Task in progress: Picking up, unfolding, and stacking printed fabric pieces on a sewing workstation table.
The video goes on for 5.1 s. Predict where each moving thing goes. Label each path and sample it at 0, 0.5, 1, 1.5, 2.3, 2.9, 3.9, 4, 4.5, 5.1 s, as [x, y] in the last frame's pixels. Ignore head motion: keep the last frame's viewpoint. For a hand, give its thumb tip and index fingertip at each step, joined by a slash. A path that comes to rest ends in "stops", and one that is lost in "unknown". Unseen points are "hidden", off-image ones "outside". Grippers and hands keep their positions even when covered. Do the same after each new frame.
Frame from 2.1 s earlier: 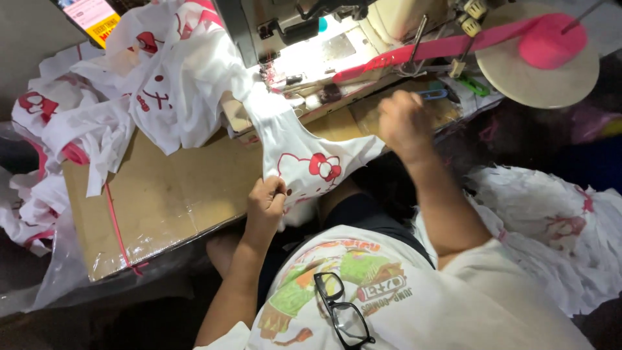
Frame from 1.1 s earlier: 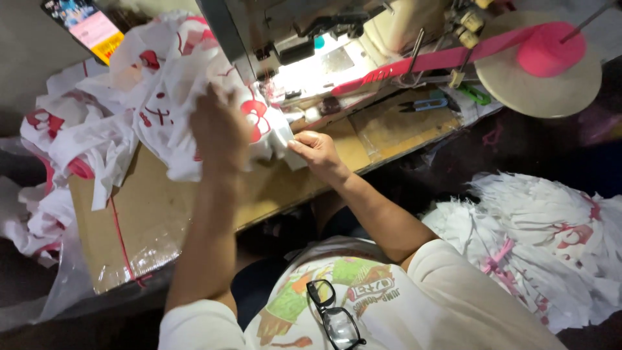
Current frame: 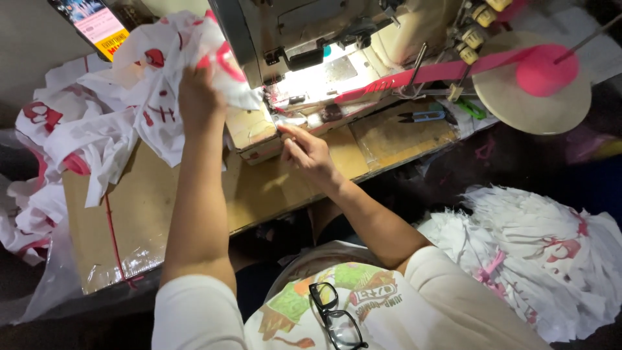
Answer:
white printed fabric piece with pink trim: [225, 68] [269, 192] [215, 213] [203, 177] [249, 165] [258, 159] [263, 154] [256, 149] [219, 113] [162, 135]
chain of pink-trimmed fabric pieces: [97, 112] [97, 112] [97, 112] [97, 112] [97, 112] [97, 112] [97, 112] [97, 112] [97, 112] [96, 130]
left hand: [202, 89]/[208, 67] [262, 168]/[260, 140] [196, 188]/[200, 182] [210, 181]/[196, 184] [274, 135]/[273, 114] [275, 161]/[266, 134] [258, 202]/[266, 194] [242, 190]/[253, 183] [209, 124]/[209, 112] [179, 95]/[183, 94]
right hand: [287, 141]/[280, 126] [272, 204]/[270, 199] [249, 202]/[228, 188] [247, 221]/[244, 214] [325, 158]/[324, 161] [313, 172]/[315, 175] [309, 165]/[305, 141] [302, 157]/[295, 135] [301, 150]/[289, 137] [313, 163]/[308, 163]

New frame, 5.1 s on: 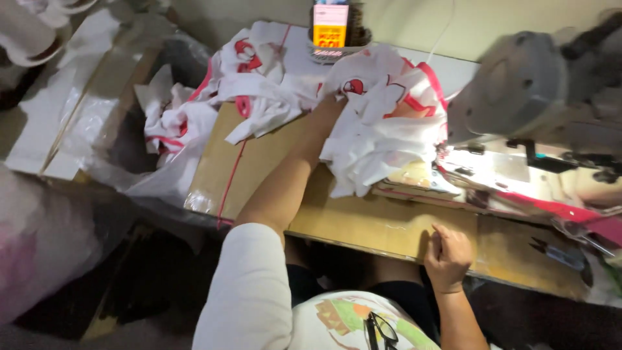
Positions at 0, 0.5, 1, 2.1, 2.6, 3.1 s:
white printed fabric piece with pink trim: [384, 146] [384, 146] [384, 146] [384, 146] [345, 120] [350, 120]
chain of pink-trimmed fabric pieces: [267, 87] [138, 65] [150, 102] [169, 104] stops
left hand: [352, 102]/[349, 101] [137, 90]/[111, 58] [239, 141]/[237, 121] [268, 158]/[285, 158] [305, 58]/[296, 37] [328, 54]/[335, 42]

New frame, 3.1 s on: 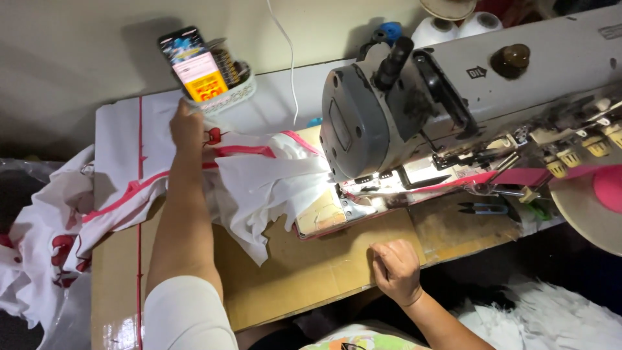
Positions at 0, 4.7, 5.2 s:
white printed fabric piece with pink trim: [253, 170] hidden [253, 127]
right hand: [378, 252]/[372, 249] outside [484, 262]/[496, 222]

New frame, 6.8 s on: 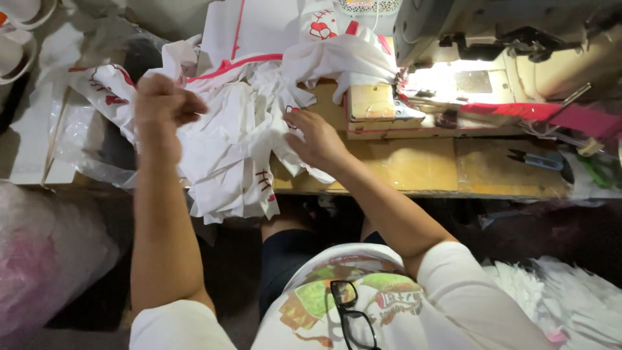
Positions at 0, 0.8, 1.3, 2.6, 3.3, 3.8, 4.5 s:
bunch of white printed fabric pieces: [233, 151] [250, 146] stops
white Hello Kitty fabric piece: hidden [240, 147] [206, 163] [361, 146] [367, 149] [377, 134] [389, 157]
left hand: [180, 99]/[173, 94] [200, 140]/[202, 138] unknown
right hand: [287, 137]/[283, 116] [252, 127]/[263, 77] [359, 163]/[333, 131] [381, 192]/[378, 186] [423, 176]/[421, 180] [412, 172]/[410, 179] [403, 129]/[400, 133]

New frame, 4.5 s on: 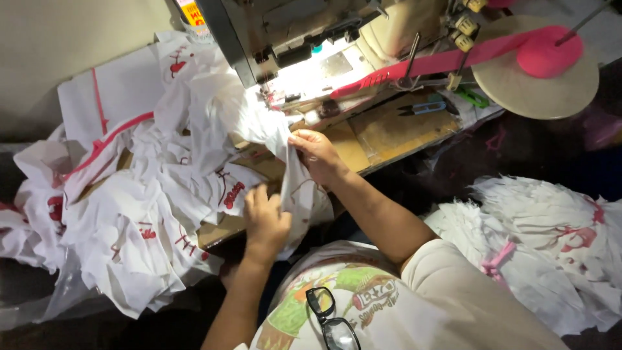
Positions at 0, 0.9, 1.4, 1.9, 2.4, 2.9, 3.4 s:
white Hello Kitty fabric piece: [287, 170] [309, 205] [305, 193] [260, 170] [229, 126] [214, 96] [213, 95]
left hand: [279, 209]/[274, 199] [278, 212]/[286, 211] [281, 216]/[295, 203] [231, 139]/[233, 142] [276, 142]/[268, 134] [256, 112]/[250, 90] [217, 120]/[226, 115]
right hand: [288, 138]/[287, 143] [355, 185]/[344, 181] [298, 151]/[299, 159] [298, 147]/[298, 157] [295, 147]/[293, 145] [280, 127]/[271, 120] [287, 143]/[278, 130]

